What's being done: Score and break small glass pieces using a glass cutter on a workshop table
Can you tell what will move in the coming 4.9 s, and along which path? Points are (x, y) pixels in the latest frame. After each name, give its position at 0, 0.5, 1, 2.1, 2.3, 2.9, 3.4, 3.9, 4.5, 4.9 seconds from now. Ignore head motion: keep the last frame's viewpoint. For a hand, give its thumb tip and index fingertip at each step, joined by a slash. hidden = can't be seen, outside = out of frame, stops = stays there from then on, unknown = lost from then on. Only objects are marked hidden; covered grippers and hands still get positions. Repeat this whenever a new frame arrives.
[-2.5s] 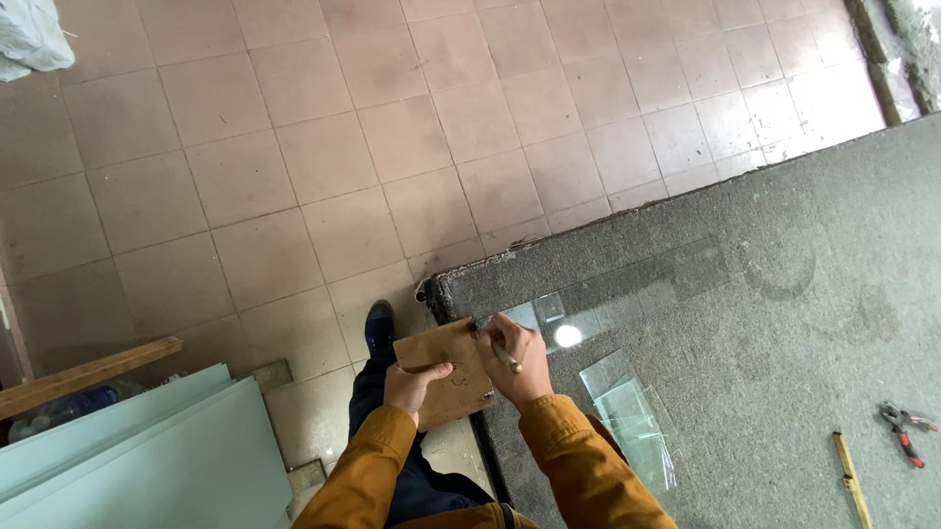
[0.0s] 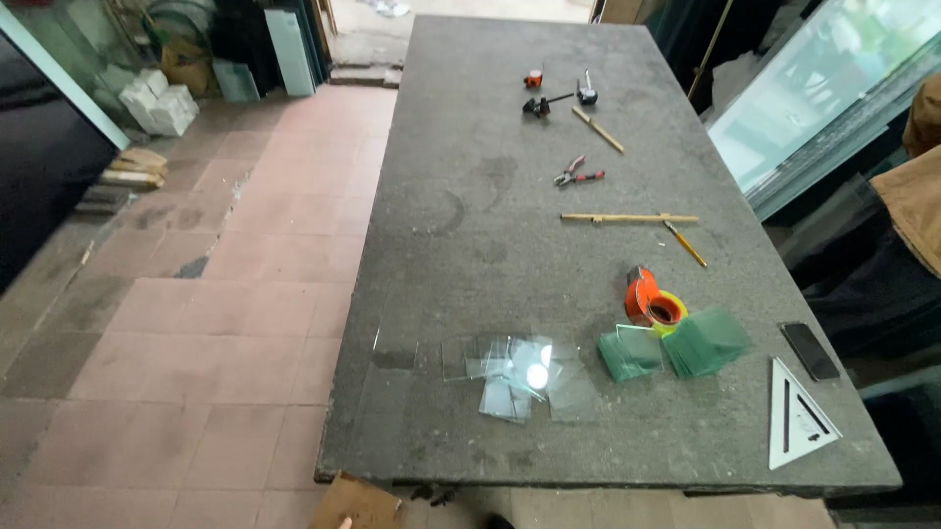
square wooden board: hidden outside outside outside outside outside (383, 511) (390, 491) (392, 490) (378, 490)
metal glass cutter: hidden hidden (650, 473) (396, 245) (414, 272) (425, 308) (366, 381) (374, 401) (376, 429) (432, 434)
long clear glass strip: (391, 375) (391, 375) (326, 386) (367, 317) (390, 325) (405, 371) (390, 367) (398, 356) stops

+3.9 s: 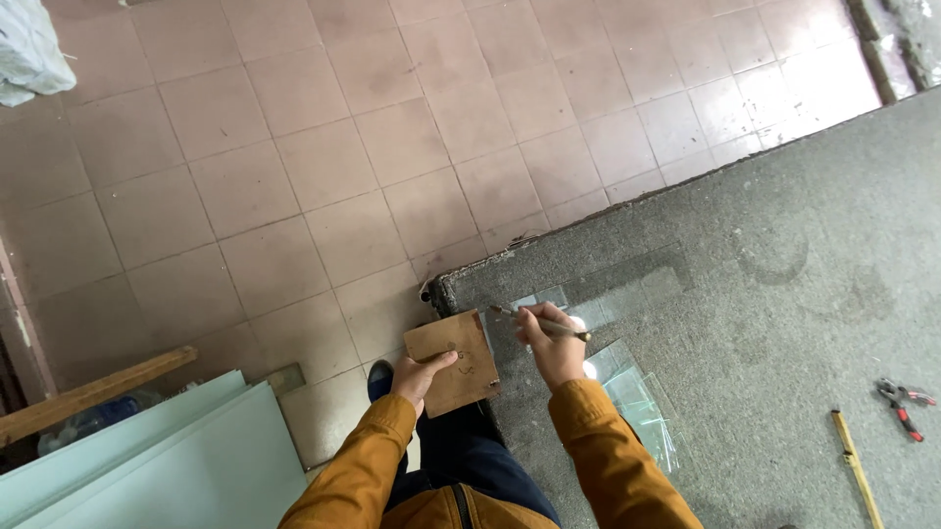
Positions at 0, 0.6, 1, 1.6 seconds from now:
square wooden board: (451, 361) (452, 361) (453, 360) (472, 393)
metal glass cutter: (541, 323) (511, 337) (537, 408) (557, 438)
left hand: (467, 354)/(444, 345) (469, 352)/(441, 344) (459, 354)/(450, 347) (481, 389)/(474, 375)
right hand: (516, 313)/(514, 315) (491, 327)/(496, 332) (517, 391)/(523, 405) (556, 463)/(557, 466)

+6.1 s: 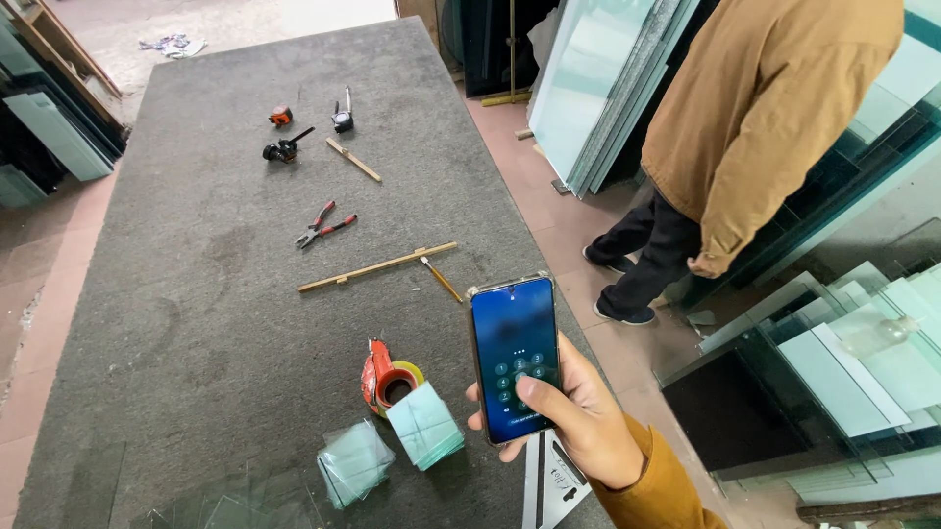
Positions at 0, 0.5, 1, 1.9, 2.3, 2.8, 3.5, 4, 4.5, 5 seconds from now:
smartphone: (516, 359) (517, 345) (493, 366) (472, 394) (468, 397) (464, 390) (447, 409) (442, 424) (434, 440) (440, 440)
right hand: (518, 382)/(501, 329) (535, 401)/(512, 310) (525, 402)/(479, 343) (474, 418)/(454, 374) (476, 420)/(452, 370) (495, 430)/(450, 363) (473, 459)/(433, 383) (449, 509)/(432, 397) (452, 495)/(427, 419) (461, 476)/(433, 408)

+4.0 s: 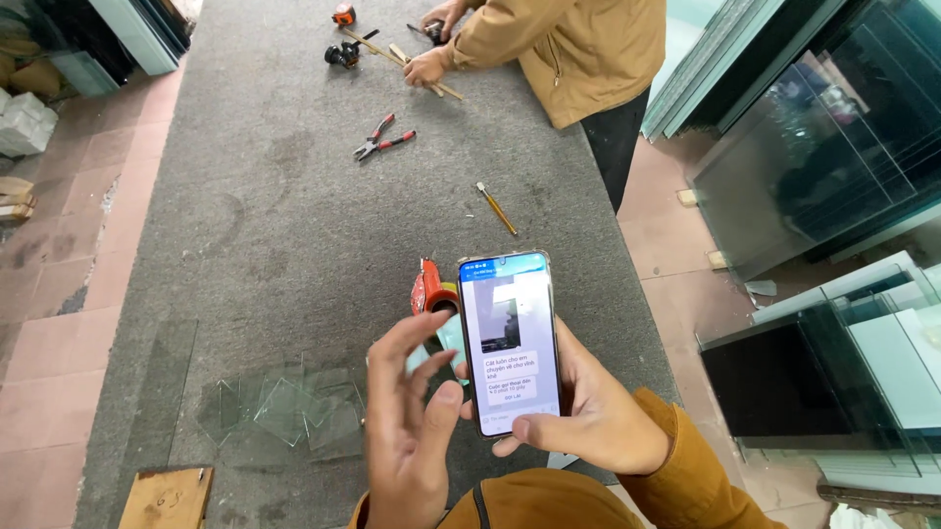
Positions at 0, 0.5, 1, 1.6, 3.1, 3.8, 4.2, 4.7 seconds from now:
smartphone: (509, 344) (498, 358) stops
left hand: (446, 385)/(431, 323) (484, 406)/(477, 315) (486, 398)/(466, 315) (498, 406)/(461, 318) (489, 415)/(460, 322) (496, 403)/(463, 319) stops
right hand: (510, 425)/(498, 316) (510, 413)/(489, 338) (520, 397)/(495, 328) (523, 422)/(500, 324) (516, 428)/(495, 332) (532, 426)/(492, 331) (536, 419)/(501, 329) (539, 424)/(500, 328)

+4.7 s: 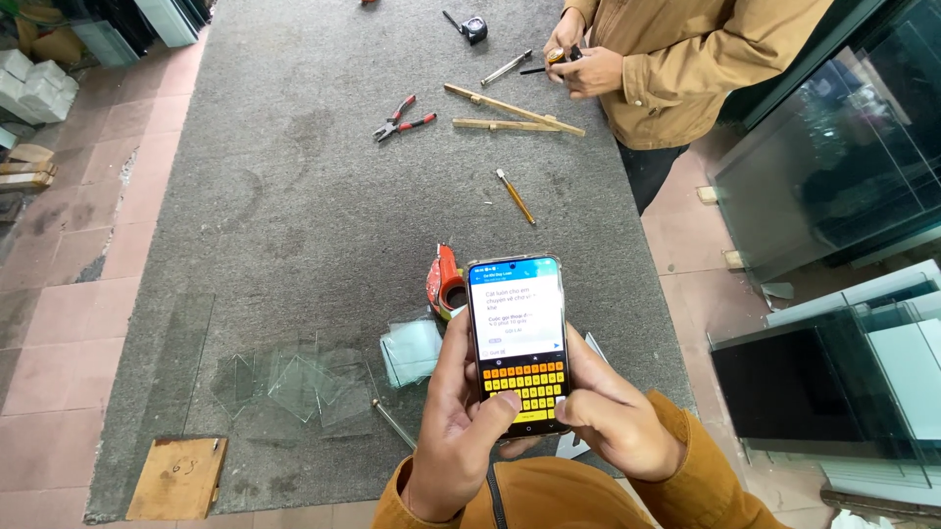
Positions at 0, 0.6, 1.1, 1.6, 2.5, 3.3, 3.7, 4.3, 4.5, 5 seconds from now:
left hand: (514, 393)/(485, 304) (514, 390)/(486, 304) (518, 394)/(484, 304) (519, 391)/(492, 304) (528, 386)/(503, 302) (524, 398)/(494, 307) (529, 406)/(498, 309) (545, 407)/(505, 306) (539, 409)/(503, 306) (532, 410)/(502, 307)
right hand: (560, 413)/(524, 315) (559, 410)/(523, 316) (561, 412)/(523, 318) (562, 414)/(529, 318) (554, 389)/(528, 314) (551, 383)/(530, 315) (544, 397)/(524, 325) (557, 415)/(529, 316) (557, 386)/(534, 316) (552, 413)/(530, 322)

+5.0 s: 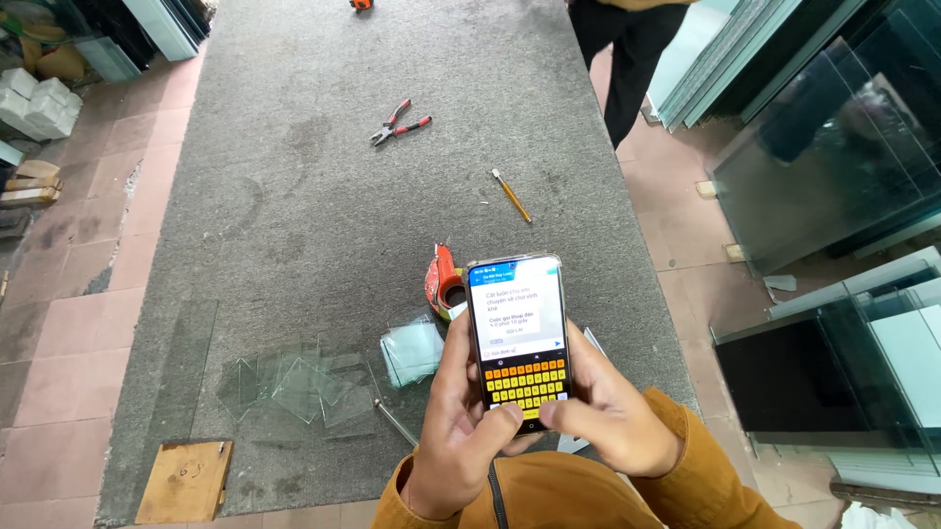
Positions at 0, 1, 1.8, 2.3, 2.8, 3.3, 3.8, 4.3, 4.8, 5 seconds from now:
left hand: (518, 401)/(488, 302) (519, 410)/(491, 311) (503, 404)/(502, 306) (501, 396)/(504, 307) (469, 380)/(444, 288) (487, 386)/(469, 293) (506, 395)/(509, 327) (480, 404)/(482, 330) (471, 396)/(465, 321) (472, 387)/(462, 306)
right hand: (539, 404)/(516, 316) (566, 359)/(520, 319) (552, 437)/(513, 335) (549, 438)/(517, 334) (556, 442)/(517, 338) (555, 445)/(514, 338) (553, 444)/(518, 330) (552, 443)/(512, 340) (548, 442)/(512, 347) (554, 448)/(514, 343)

